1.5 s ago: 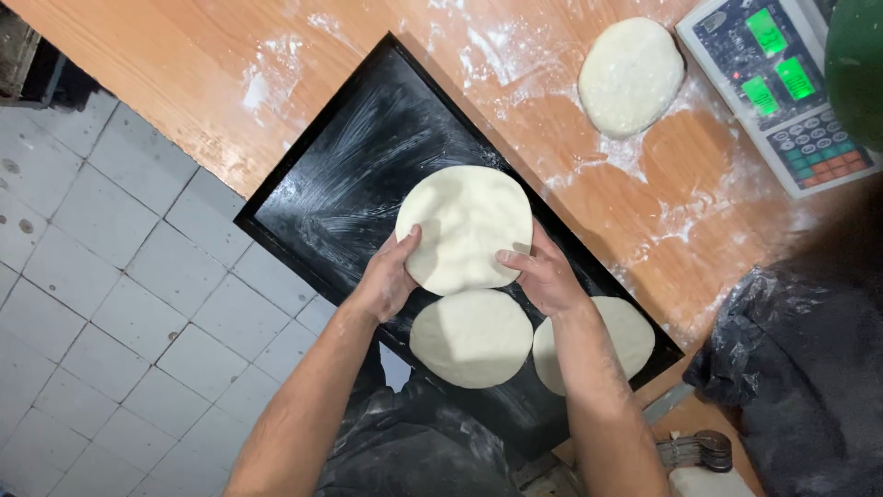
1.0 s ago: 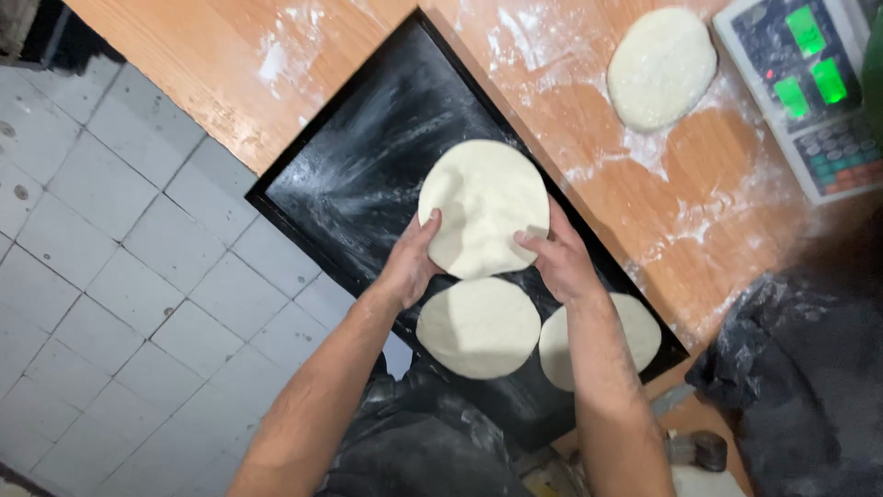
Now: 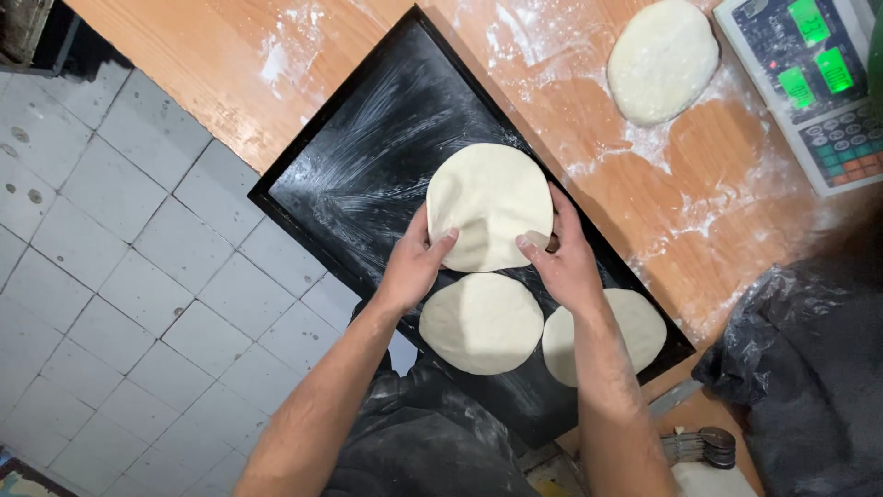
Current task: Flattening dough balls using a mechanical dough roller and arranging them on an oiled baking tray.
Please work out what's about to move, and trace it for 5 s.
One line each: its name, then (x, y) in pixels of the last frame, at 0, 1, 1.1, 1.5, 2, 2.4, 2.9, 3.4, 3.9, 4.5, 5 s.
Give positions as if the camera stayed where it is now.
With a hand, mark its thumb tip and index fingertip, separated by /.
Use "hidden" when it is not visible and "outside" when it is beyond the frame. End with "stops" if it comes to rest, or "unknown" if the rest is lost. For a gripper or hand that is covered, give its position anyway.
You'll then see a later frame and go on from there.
round piece of pale dough: (662, 61) (662, 61) (661, 68) (627, 66) outside outside outside outside outside outside outside
left hand: (451, 227)/(443, 196) (517, 235)/(519, 175) (525, 239)/(526, 178) (520, 287)/(535, 232) (483, 439)/(478, 431) outside outside outside outside outside outside
right hand: (518, 240)/(546, 184) (670, 119)/(698, 110) (665, 90)/(691, 84) (629, 68)/(663, 51) (472, 495)/(503, 452) outside outside outside outside outside outside

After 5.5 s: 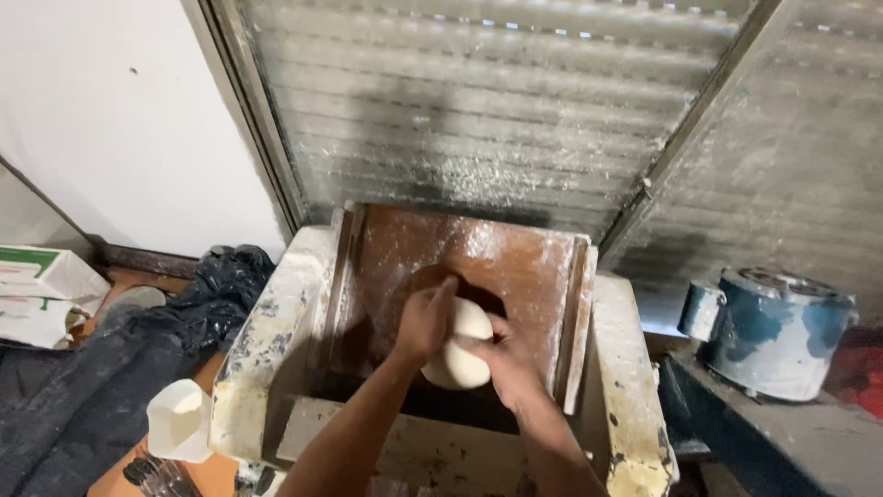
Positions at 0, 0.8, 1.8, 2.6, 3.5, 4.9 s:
round piece of pale dough: (458, 344) (456, 337) (461, 348) (413, 379) outside outside
left hand: (446, 284)/(452, 317) (444, 285)/(453, 319) (452, 295)/(457, 316) (361, 462)/(390, 453) unknown
right hand: (457, 342)/(480, 321) (457, 334)/(468, 315) (463, 342)/(476, 315) (443, 457)/(436, 453) outside/(460, 475) unknown

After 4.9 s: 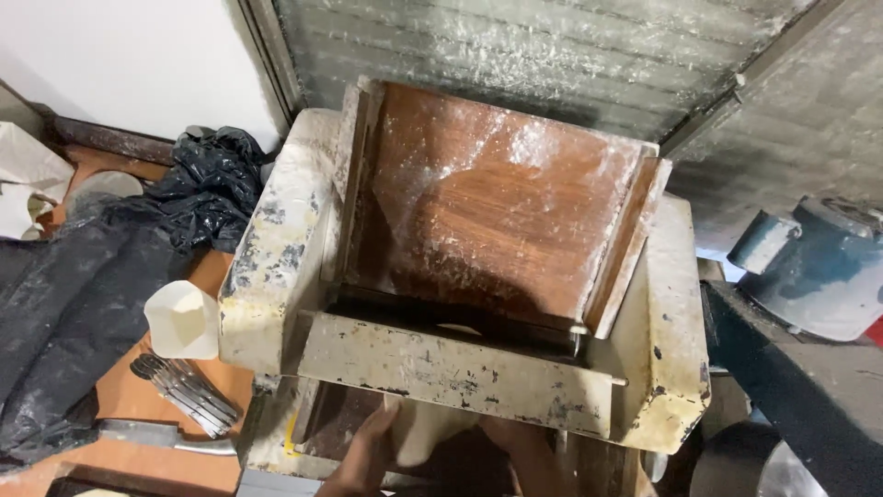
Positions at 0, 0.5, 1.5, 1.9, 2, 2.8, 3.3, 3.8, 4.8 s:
round piece of pale dough: (435, 421) (484, 388) (449, 326) (424, 439) (414, 461) outside outside outside outside
left hand: (380, 412)/(408, 405) (347, 443)/(379, 389) (364, 375)/(404, 357) (372, 472)/(367, 443) outside/(353, 484) outside outside outside outside

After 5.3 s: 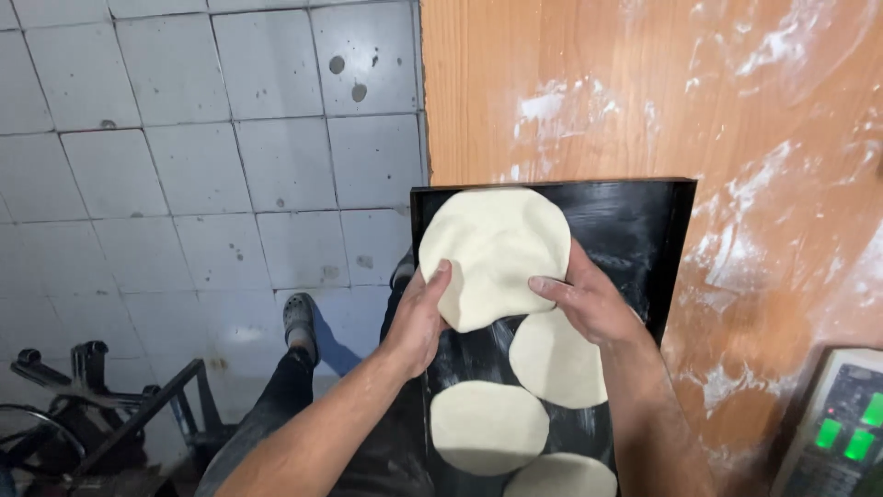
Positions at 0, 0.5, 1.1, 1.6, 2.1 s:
left hand: (445, 257)/(454, 245) (459, 280)/(447, 252) (460, 315)/(430, 270) (450, 339)/(452, 319) (517, 339)/(544, 280)
right hand: (537, 276)/(537, 219) (523, 280)/(542, 218) (561, 265)/(588, 222) (462, 269)/(491, 207) outside

